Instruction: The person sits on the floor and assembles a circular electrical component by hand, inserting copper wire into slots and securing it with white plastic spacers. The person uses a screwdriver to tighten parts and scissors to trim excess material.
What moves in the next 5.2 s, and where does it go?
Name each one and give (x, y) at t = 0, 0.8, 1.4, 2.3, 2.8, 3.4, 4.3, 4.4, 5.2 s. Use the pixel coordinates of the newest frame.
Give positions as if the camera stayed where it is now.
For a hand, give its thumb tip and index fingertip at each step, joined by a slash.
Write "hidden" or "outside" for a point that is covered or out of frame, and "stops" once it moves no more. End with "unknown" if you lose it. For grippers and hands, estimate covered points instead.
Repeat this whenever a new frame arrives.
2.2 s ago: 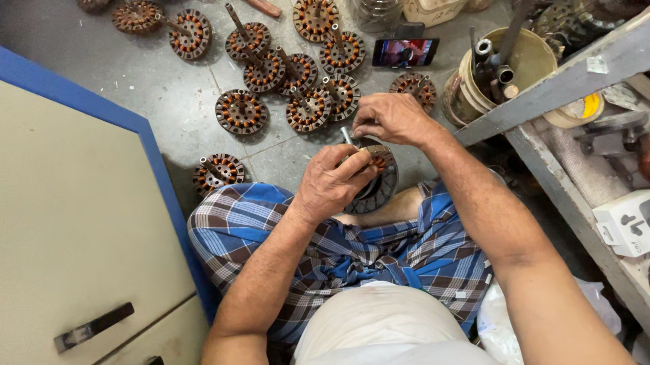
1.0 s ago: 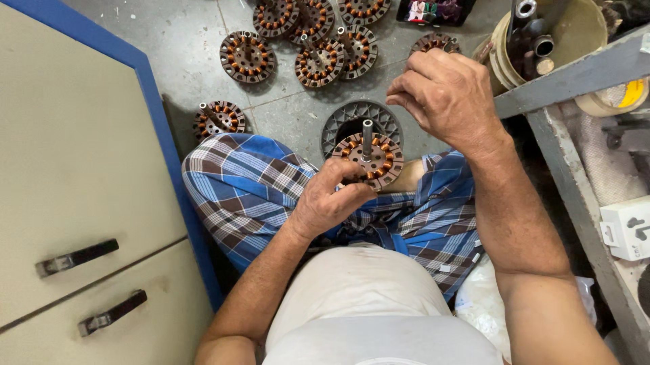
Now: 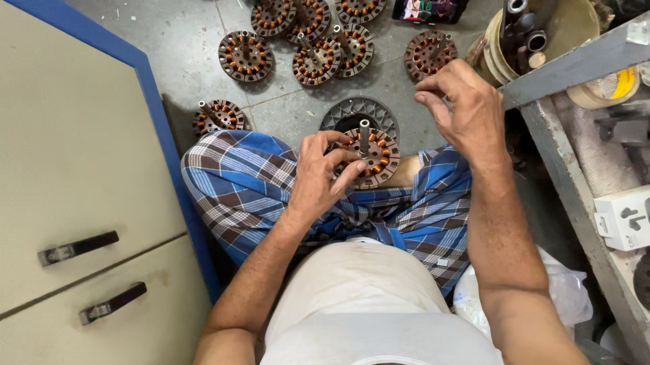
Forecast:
copper-wound stator with metal shaft: (365, 157) (364, 162) (364, 161) (368, 158) (367, 157) (370, 164) (382, 166) (386, 169) (390, 172)
plastic bag of white spacers: (518, 294) (518, 294) (518, 294) (518, 294) (518, 294) (518, 294) (518, 294) (518, 294) (578, 323)
left hand: (365, 169)/(356, 158) (367, 169)/(362, 165) (354, 162)/(349, 160) (385, 168)/(379, 159) (382, 164)/(378, 158) (380, 158)/(375, 153) (386, 139)/(382, 138) stops
right hand: (414, 97)/(422, 86) (389, 150)/(384, 130) (386, 147)/(391, 145) (402, 151)/(403, 150) (404, 154)/(403, 150) (404, 152)/(404, 147) (447, 266)/(458, 248) (460, 277)/(474, 257) (490, 296)/(490, 288)

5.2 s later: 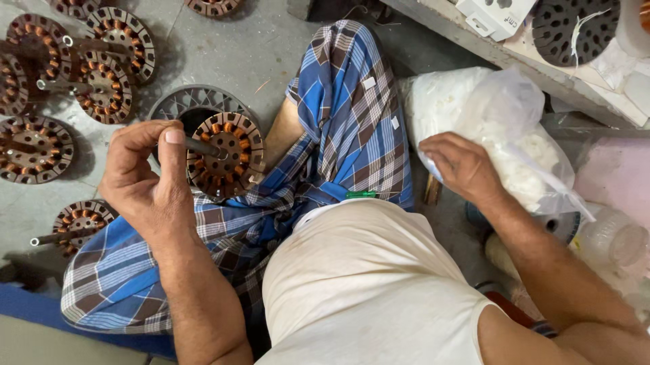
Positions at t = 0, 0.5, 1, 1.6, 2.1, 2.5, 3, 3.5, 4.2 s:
copper-wound stator with metal shaft: (224, 154) (220, 165) (208, 160) (197, 170) (204, 162) (215, 157) (220, 161) (218, 166) (214, 165)
blue-handled scissors: hidden hidden hidden hidden hidden (406, 140) (342, 159) (286, 185) (329, 155)
plastic bag of white spacers: (487, 137) (464, 130) (474, 132) stops
left hand: (175, 131)/(171, 134) (159, 145)/(146, 131) (120, 167)/(118, 159) (186, 174)/(187, 169) (208, 161)/(206, 149) (223, 143)/(216, 136) (216, 141)/(210, 136) (215, 142)/(208, 136) (182, 142)/(181, 139)
right hand: (427, 155)/(422, 148) (432, 140)/(439, 130) (416, 155)/(410, 147) (400, 134)/(405, 126) (406, 142)/(410, 114) (416, 149)/(416, 116) (380, 158)/(351, 122) (344, 163)/(309, 127) (363, 155)/(341, 109)

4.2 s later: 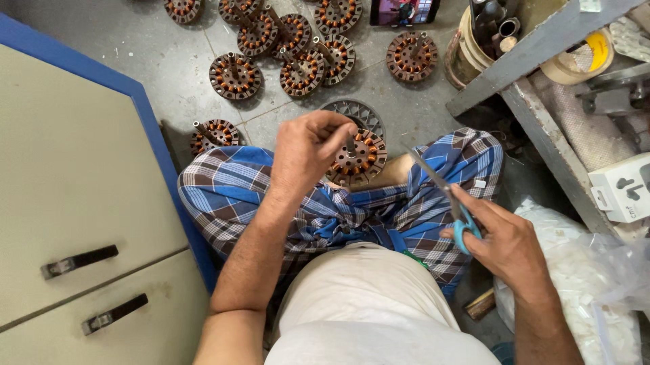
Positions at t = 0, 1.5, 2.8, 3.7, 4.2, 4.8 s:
copper-wound stator with metal shaft: (354, 156) (355, 156) (348, 157) (340, 154) stops
blue-handled scissors: (453, 200) (460, 226) (443, 218) stops
left hand: (352, 128)/(349, 126) (349, 156)/(341, 150) (333, 143)/(333, 133) (336, 136)/(335, 128) (338, 138)/(336, 129) (341, 136)/(341, 126)
right hand: (447, 233)/(456, 188) (454, 219)/(469, 213) (388, 165)/(385, 149) (349, 118)/(351, 117) (411, 47)/(412, 43) (382, 203)/(387, 190)

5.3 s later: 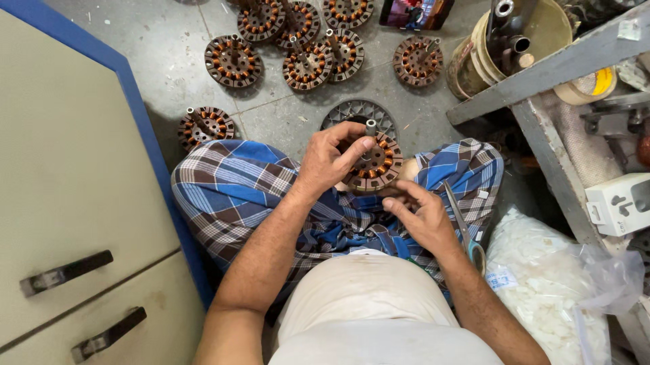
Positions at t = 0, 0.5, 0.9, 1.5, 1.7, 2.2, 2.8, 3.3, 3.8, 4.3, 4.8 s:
copper-wound stator with metal shaft: (370, 162) (367, 149) (372, 136) (372, 136) (372, 136) (371, 135) (365, 136) (364, 135) (366, 138) (364, 137) (366, 132)
small green screwdriver: hidden (431, 275) (431, 275) (428, 262) (435, 249) (425, 147) (399, 145) (398, 138) (398, 134) (396, 130) (415, 122)
left hand: (370, 141)/(366, 131) (332, 128)/(331, 126) (328, 134)/(322, 133) (338, 152)/(339, 149) (346, 158)/(348, 164) (368, 164)/(358, 95) (364, 154)/(361, 100) (361, 153)/(361, 102) (360, 146)/(359, 102) (360, 146)/(361, 102) (361, 140)/(356, 98)
right hand: (385, 202)/(385, 187) (392, 149)/(386, 140) (452, 189)/(447, 175) (435, 273)/(422, 250) (439, 261)/(430, 236) (408, 155)/(411, 143) (378, 144)/(379, 140) (376, 141)/(375, 139) (379, 136)/(378, 139) (375, 136)/(373, 138) (398, 124)/(395, 120)

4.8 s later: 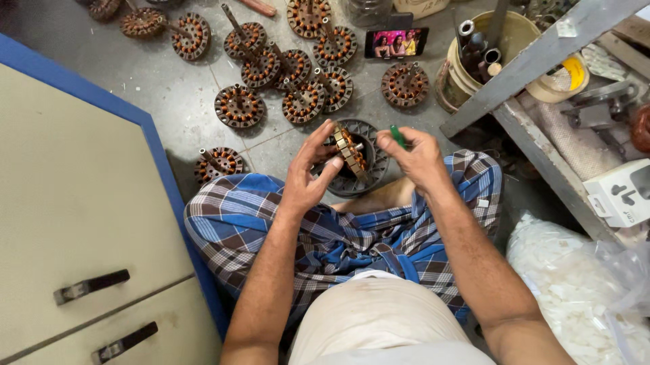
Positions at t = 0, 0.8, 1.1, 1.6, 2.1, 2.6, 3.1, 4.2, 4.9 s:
plastic bag of white spacers: (577, 292) (577, 292) (577, 292) (597, 320) (591, 314) (593, 327) (558, 279) (552, 289) (553, 295)
left hand: (341, 159)/(331, 122) (297, 144)/(306, 153) (288, 140)/(297, 140) (289, 147)/(294, 147) (287, 168)/(283, 157) (605, 306)/(560, 298) (601, 305)/(568, 300) (507, 285)/(507, 279) (274, 122)/(277, 118)
right hand: (381, 141)/(379, 137) (412, 135)/(416, 123) (511, 273)/(510, 266) (642, 306)/(642, 292) (644, 303)/(648, 309) (636, 313)/(635, 317) (585, 304)/(592, 293) (545, 286)/(545, 271) (580, 301)/(572, 280)

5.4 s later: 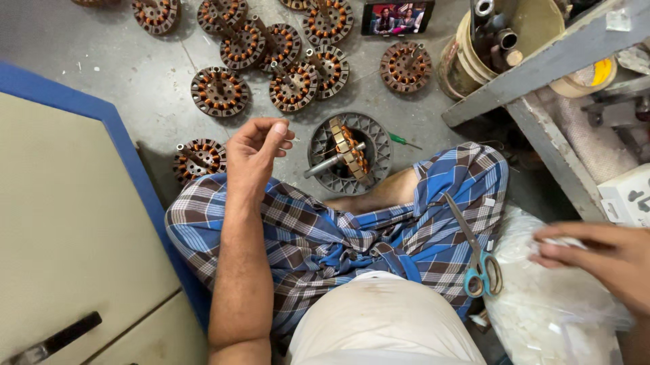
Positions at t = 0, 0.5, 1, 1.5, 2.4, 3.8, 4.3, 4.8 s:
handful of white plastic spacers: (559, 244) (404, 121) stops
white plastic spacer: hidden hidden hidden hidden (425, 233) (435, 236) (408, 222) (400, 211)
left hand: (281, 125)/(285, 123) (278, 110)/(280, 112) (281, 110)/(283, 110) (281, 113)/(283, 112) (419, 247)/(415, 237) (427, 247)/(426, 237) (403, 225)/(402, 218) (396, 216)/(395, 207)
right hand: (524, 249)/(515, 235) (406, 130)/(400, 115) (421, 116)/(414, 104) (412, 135)/(415, 124) (430, 237)/(433, 228) (438, 238)/(440, 230) (487, 199)/(492, 189) (502, 239)/(515, 222)

